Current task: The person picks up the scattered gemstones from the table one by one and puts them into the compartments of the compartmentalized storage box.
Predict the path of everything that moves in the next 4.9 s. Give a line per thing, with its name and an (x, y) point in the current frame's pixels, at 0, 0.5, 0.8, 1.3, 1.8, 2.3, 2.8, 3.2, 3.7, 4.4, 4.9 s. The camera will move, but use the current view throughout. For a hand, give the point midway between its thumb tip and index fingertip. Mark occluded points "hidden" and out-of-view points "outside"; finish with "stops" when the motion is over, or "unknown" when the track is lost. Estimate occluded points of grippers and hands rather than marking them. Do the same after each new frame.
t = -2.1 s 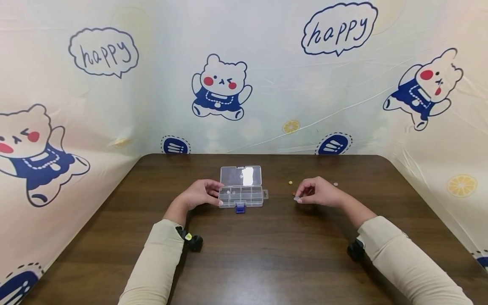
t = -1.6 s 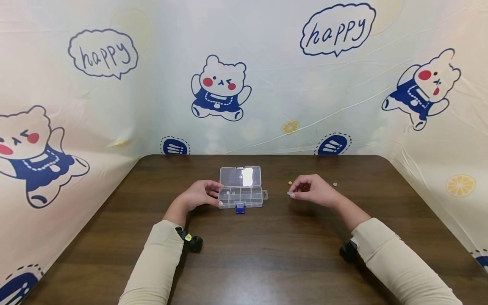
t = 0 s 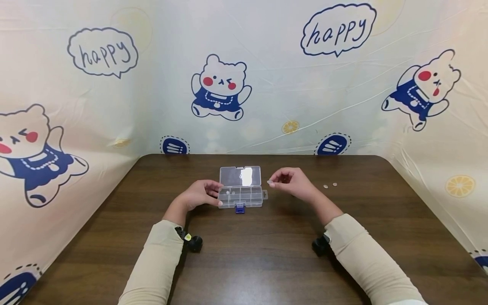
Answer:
pale translucent gemstone: (270, 183) (265, 182) (263, 182) (258, 181) (255, 180) (252, 181) (249, 183) (249, 185) (245, 196) stops
right hand: (263, 183) (258, 182) (256, 182) (251, 182) (248, 181) (245, 182) (242, 185) (242, 187) (242, 188) (245, 184) (252, 182)

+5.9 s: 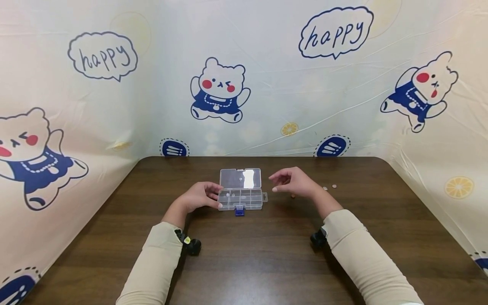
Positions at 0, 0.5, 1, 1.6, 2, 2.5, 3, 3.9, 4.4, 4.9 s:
red-orange gemstone: (292, 197) (292, 197) (292, 197) (292, 197) (291, 197) (290, 197) (287, 189) (282, 182) (275, 180) (266, 179)
right hand: (264, 185) (273, 188) (281, 195) (285, 198) (285, 199) (284, 199) (282, 191) (276, 184) (269, 182) (260, 181)

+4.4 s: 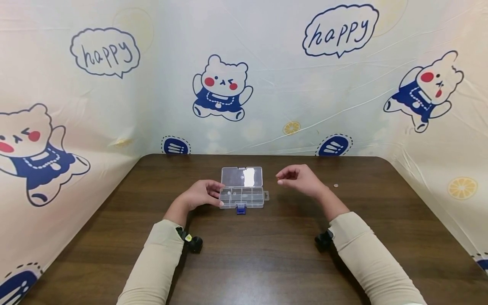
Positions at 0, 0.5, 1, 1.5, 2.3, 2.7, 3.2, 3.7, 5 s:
red-orange gemstone: (277, 179) (268, 178) (259, 180) (254, 183) (258, 186) (257, 191) stops
right hand: (271, 181) (262, 180) (252, 182) (247, 184) (251, 187) (253, 184) (262, 182) (273, 180) (297, 180)

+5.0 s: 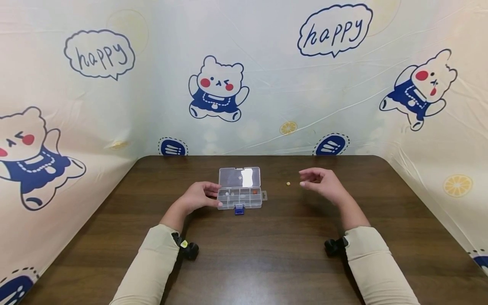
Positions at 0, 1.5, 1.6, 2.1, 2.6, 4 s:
right hand: (294, 180) (321, 181) (322, 181) (326, 182) (326, 182) (326, 186)

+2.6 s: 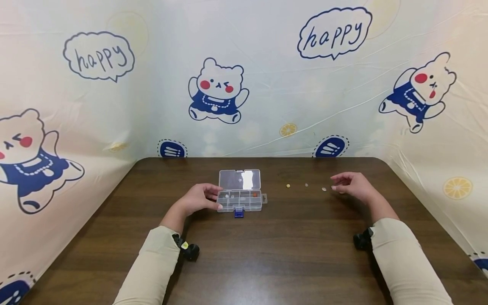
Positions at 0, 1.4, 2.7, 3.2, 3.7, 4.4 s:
pale pink gemstone: hidden (333, 188) (328, 183) (324, 184) (320, 184) (310, 185)
right hand: (326, 184) (326, 188) (320, 183) (316, 184) (312, 185) (303, 185)

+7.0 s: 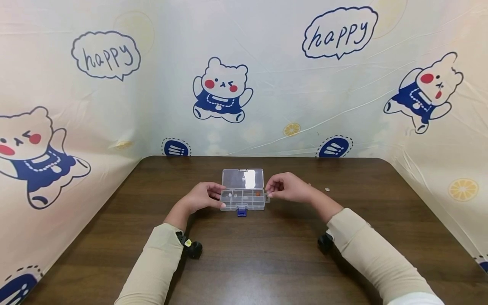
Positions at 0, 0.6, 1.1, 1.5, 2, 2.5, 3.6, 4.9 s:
pale pink gemstone: (268, 192) (263, 197) (259, 200) (260, 200) hidden hidden hidden hidden
right hand: (261, 194) (255, 199) (252, 202) (253, 201) (258, 196) (264, 197) (286, 188) (307, 182)

